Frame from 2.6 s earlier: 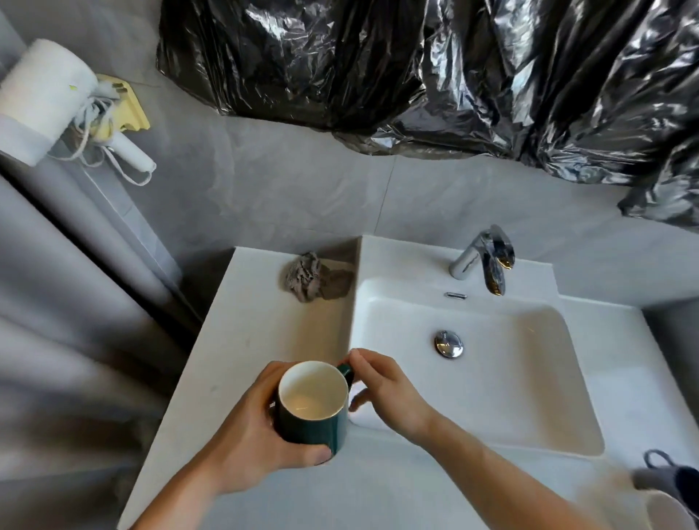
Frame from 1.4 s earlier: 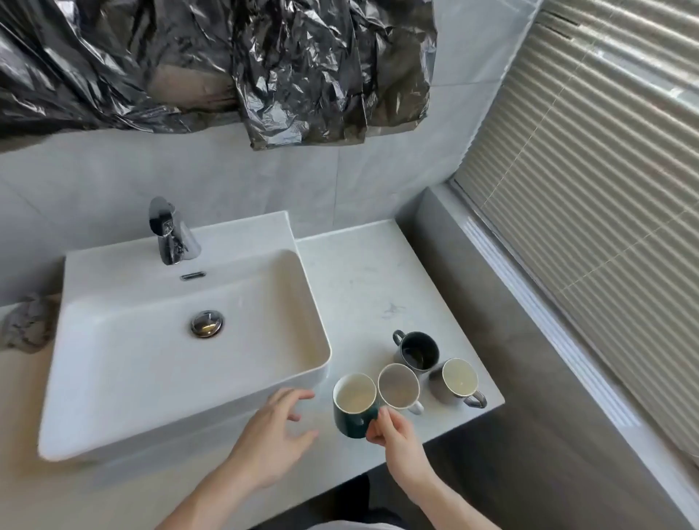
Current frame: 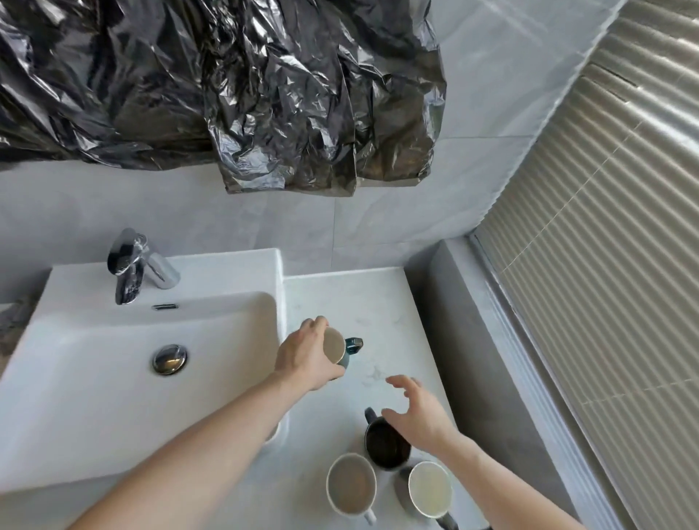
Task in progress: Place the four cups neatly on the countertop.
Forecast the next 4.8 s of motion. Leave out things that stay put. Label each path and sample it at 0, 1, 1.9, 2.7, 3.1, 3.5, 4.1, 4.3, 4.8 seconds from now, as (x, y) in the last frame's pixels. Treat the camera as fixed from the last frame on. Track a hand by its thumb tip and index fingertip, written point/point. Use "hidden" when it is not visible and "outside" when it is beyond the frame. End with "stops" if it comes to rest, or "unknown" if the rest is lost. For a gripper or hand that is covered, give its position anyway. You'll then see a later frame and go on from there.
dark green mug with cream interior: (334, 349) (322, 309) (318, 287) (313, 280) stops
black mug: (387, 443) (383, 405) (379, 366) (378, 343) (378, 337) (371, 290) (347, 279) (346, 277) (341, 273)
left hand: (341, 368)/(326, 333) (315, 321)/(316, 288) (312, 300)/(310, 275) (313, 299)/(315, 262) (303, 300)/(309, 287) (305, 300)/(306, 292) (311, 294)/(292, 268) (310, 292)/(289, 266) (312, 292)/(296, 268)
right hand: (385, 411)/(388, 379) (399, 423)/(376, 375) (385, 386)/(379, 351) (392, 358)/(384, 316) (395, 351)/(390, 330) (375, 298)/(389, 282) (365, 279)/(359, 265) (363, 277)/(360, 266) (359, 275)/(356, 264)

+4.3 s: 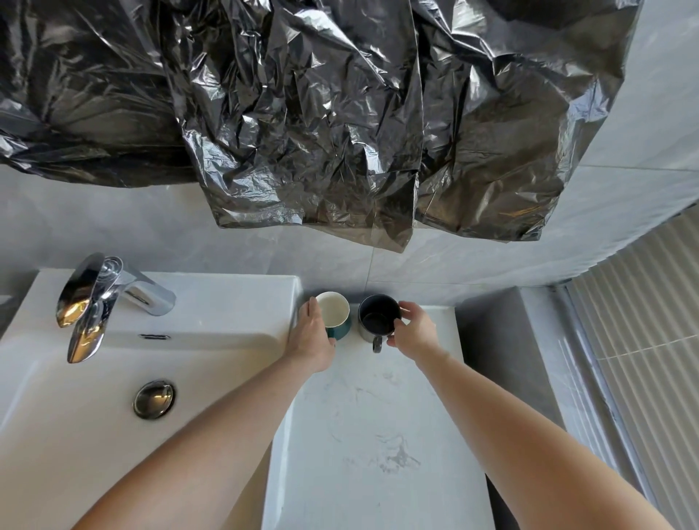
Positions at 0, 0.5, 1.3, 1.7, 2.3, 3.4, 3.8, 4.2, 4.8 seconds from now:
pale pinkish-white mug: outside outside outside outside outside (334, 395) (337, 379) (341, 370) (337, 368)
gray mug with cream interior: outside outside outside outside outside (413, 415) (402, 393) (393, 383) (381, 366)
left hand: (331, 335)/(310, 296) (333, 335)/(318, 299) outside/(294, 473) outside outside (339, 451)/(330, 386) (334, 421)/(331, 357) (349, 407)/(329, 345) (340, 395)/(316, 349)
right hand: (401, 323)/(400, 305) (396, 318)/(395, 301) (435, 510)/(422, 478) outside outside (403, 455)/(441, 425) (393, 419)/(427, 396) (381, 406)/(414, 385) (354, 390)/(395, 373)

